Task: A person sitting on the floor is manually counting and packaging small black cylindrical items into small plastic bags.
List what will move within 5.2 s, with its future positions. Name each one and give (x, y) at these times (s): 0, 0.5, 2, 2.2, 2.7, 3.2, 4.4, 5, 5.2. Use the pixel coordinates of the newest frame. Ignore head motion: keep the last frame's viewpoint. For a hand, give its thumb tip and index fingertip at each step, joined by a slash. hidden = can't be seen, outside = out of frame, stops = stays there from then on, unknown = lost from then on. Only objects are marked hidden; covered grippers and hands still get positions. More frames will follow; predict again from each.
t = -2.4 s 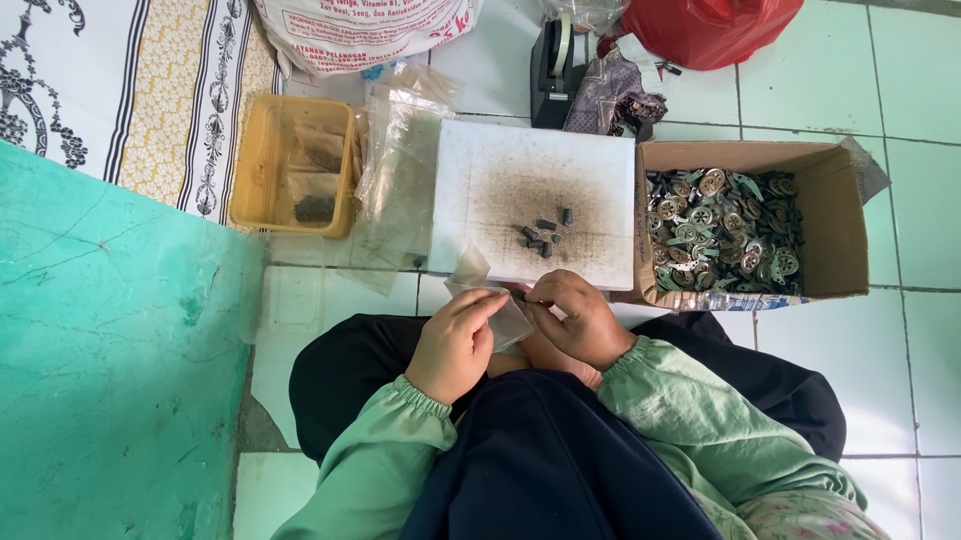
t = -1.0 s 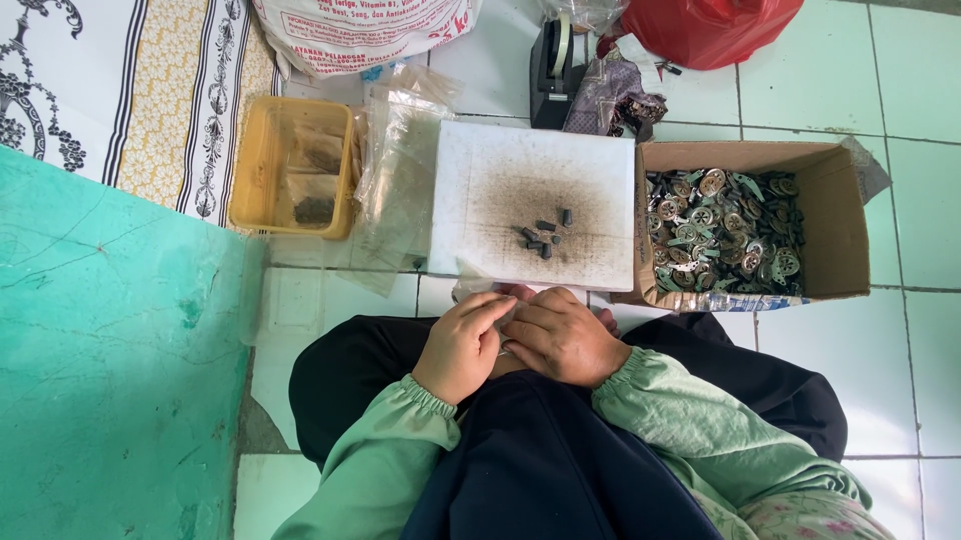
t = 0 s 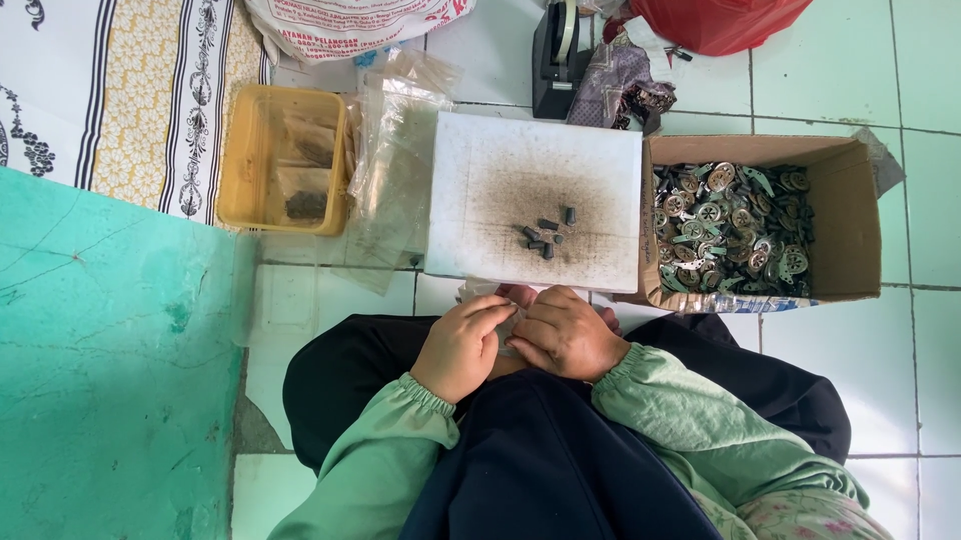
small clear plastic bag: (495, 306) (495, 303) (482, 295) (485, 289) (488, 283) (508, 269) (547, 338) (505, 339) (507, 334)
small black cylinder: (536, 245) (536, 245) (536, 245) (536, 245) (536, 245) (536, 245) hidden (534, 250) (551, 268)
left hand: (487, 321)/(518, 307) (487, 317)/(518, 298) (473, 320)/(471, 301) (479, 306)/(470, 286) (463, 292)/(462, 278) (477, 271)/(501, 251) (527, 324)/(530, 309) (475, 328)/(499, 296) (477, 326)/(504, 293)
right hand: (507, 338)/(517, 329) (505, 345)/(513, 328) (562, 274)/(557, 263) (558, 262)/(555, 247) (541, 260)/(534, 242) (551, 258)/(545, 250) (529, 262)/(527, 238) (545, 250)/(539, 235) (549, 273)/(553, 256)

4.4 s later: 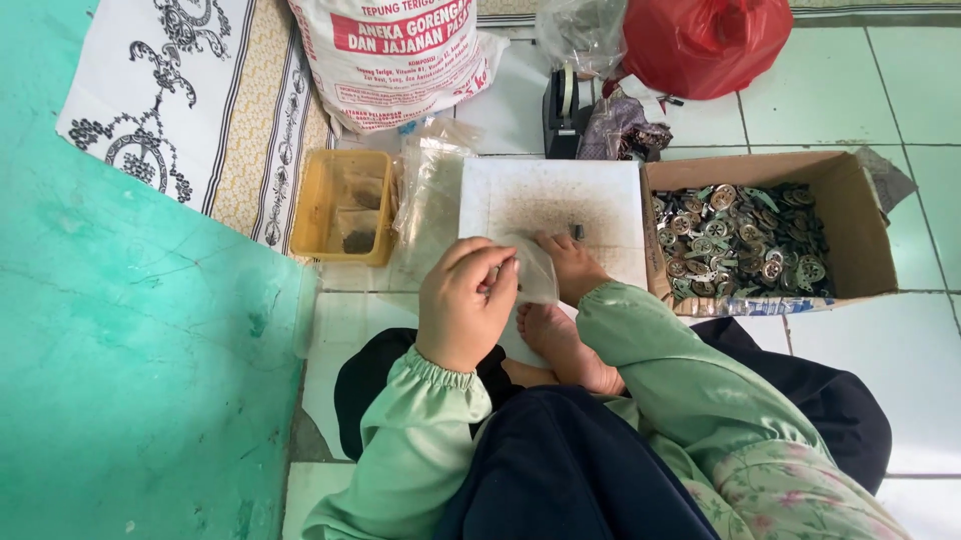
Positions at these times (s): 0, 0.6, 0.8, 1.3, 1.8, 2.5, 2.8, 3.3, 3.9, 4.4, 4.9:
small clear plastic bag: (529, 270) (501, 286) (504, 286) (510, 287) (511, 289) (521, 308) (529, 315) (537, 310) (514, 313) (515, 321) (524, 324)
left hand: (511, 259)/(512, 246) (477, 281)/(492, 249) (480, 283)/(498, 251) (470, 277)/(498, 247) (472, 271)/(500, 241) (480, 293)/(511, 262) (491, 297)/(525, 273) (494, 298)/(530, 273) (489, 294)/(513, 267) (494, 297)/(518, 274) (501, 309)/(525, 285)
right hand: (541, 266)/(537, 246) (552, 251)/(545, 239) (544, 250)/(543, 231) (553, 242)/(549, 237) (538, 275)/(532, 261) (548, 267)/(540, 264) (551, 264)/(542, 262) (550, 268)/(542, 262) (523, 287)/(517, 272) (518, 308)/(511, 295) (546, 274)/(546, 266)

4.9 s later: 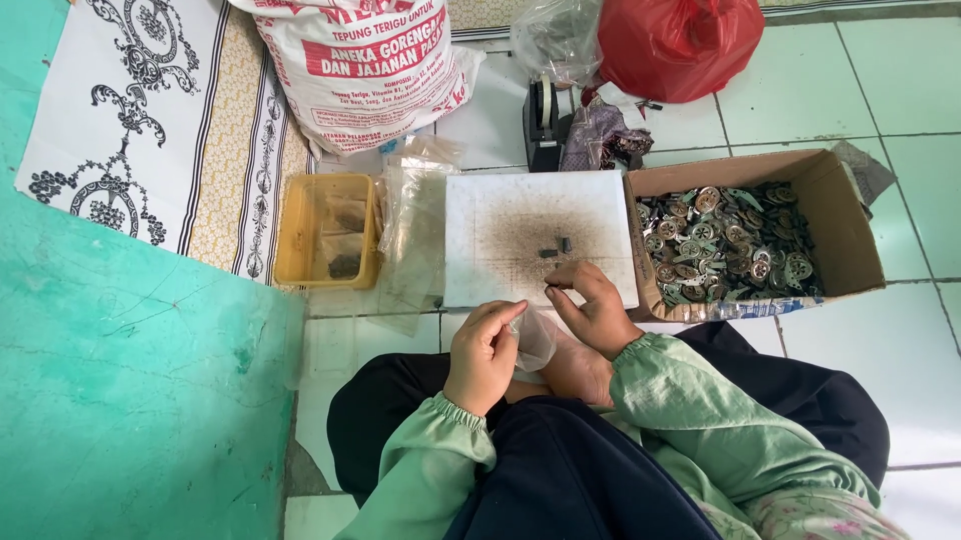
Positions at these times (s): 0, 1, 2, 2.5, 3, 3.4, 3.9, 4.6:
small clear plastic bag: (530, 341) (556, 339) (544, 316) (561, 323) (545, 333) (534, 333) (541, 288) (546, 260)
left hand: (506, 327)/(529, 302) (530, 332)/(556, 310) (513, 313)/(532, 309) (552, 307)/(556, 292) (535, 316)/(539, 300) (523, 307)/(518, 282) (543, 265)/(535, 226) (510, 266)/(510, 238)
right hand: (549, 287)/(548, 280) (544, 312)/(539, 295) (552, 291)/(548, 278) (564, 305)/(562, 291) (550, 325)/(539, 307) (539, 336)/(537, 307) (548, 277)/(521, 253) (586, 232)/(580, 216)

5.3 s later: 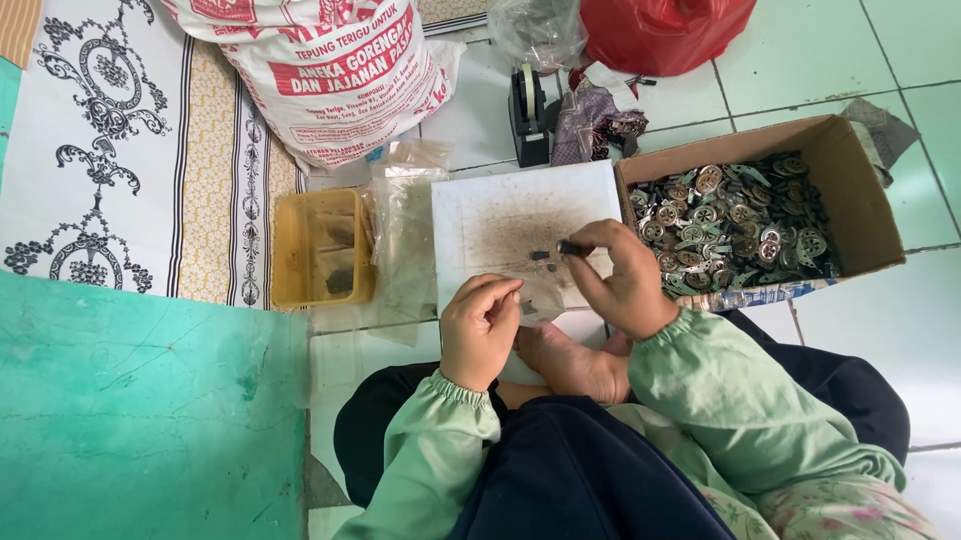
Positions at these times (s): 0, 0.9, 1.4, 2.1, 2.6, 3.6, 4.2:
small clear plastic bag: (536, 297) (496, 293) (512, 314) (504, 321) (496, 332) (513, 343) (548, 362)
left hand: (512, 294)/(522, 279) (463, 301)/(486, 273) (478, 316)/(502, 285) (469, 325)/(488, 292) (465, 345)/(476, 317) (493, 341)/(512, 308) (526, 366)/(527, 348)
right hand: (563, 257)/(566, 239) (543, 268)/(530, 251) (551, 253)/(537, 250) (545, 249)/(535, 239) (560, 281)/(550, 280) (523, 344)/(520, 323) (572, 369)/(597, 367)

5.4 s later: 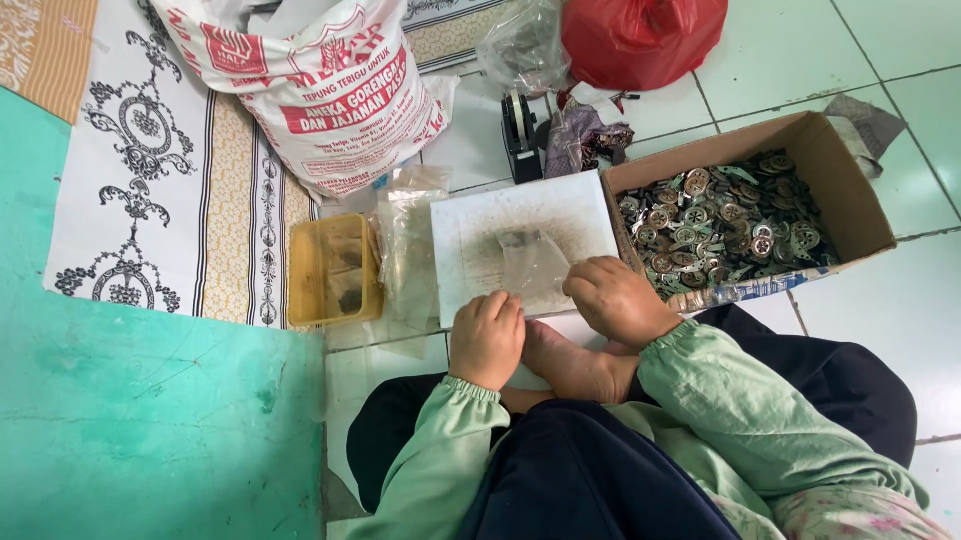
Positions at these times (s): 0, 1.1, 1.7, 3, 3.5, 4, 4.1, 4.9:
small clear plastic bag: (535, 270) (537, 301) stops
left hand: (522, 310)/(517, 299) (527, 370)/(526, 364) (534, 371)/(532, 369) (547, 381)/(546, 368) (541, 374)/(543, 358) (544, 369)/(545, 358) (544, 370)/(544, 360) (534, 379)/(541, 372)
right hand: (570, 287)/(575, 289) (575, 358)/(571, 360) (574, 357)/(575, 359) (572, 367)/(572, 367) stops

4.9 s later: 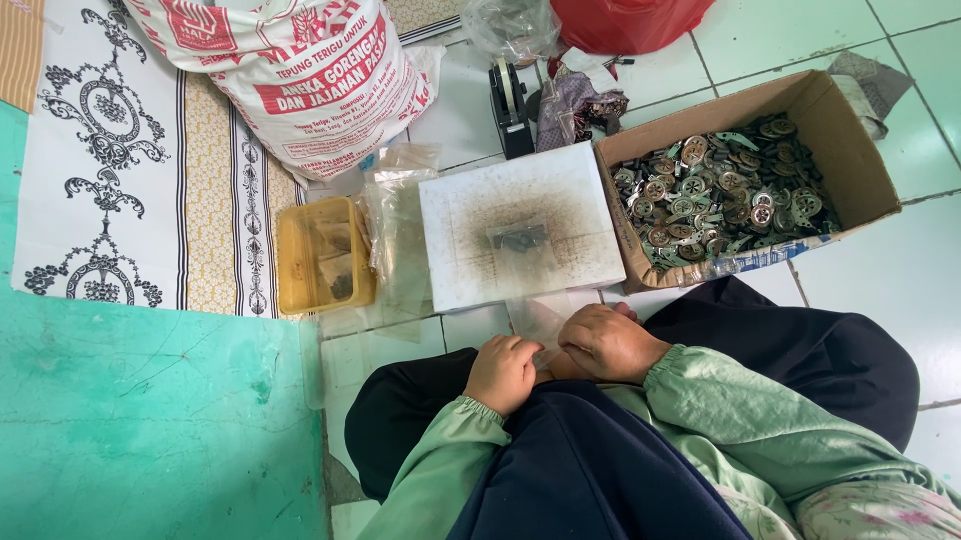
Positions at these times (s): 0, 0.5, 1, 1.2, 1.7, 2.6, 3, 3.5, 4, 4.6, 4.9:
left hand: (530, 358)/(537, 351) (540, 347)/(538, 342) (528, 343)/(525, 339) (529, 344)/(531, 338) (519, 342)/(521, 337) (524, 342)/(521, 338) (527, 337)/(520, 331) (535, 342)/(517, 305) (543, 338)/(535, 306) (534, 338)/(517, 299) (526, 338)/(510, 298)
right hand: (563, 346)/(563, 341) (560, 344)/(566, 332) (563, 339)/(559, 326) (532, 357)/(538, 339) (536, 349)/(536, 341) (574, 323)/(567, 318) (575, 319)/(573, 302) (579, 317)/(578, 289) (571, 323)/(573, 305) stops

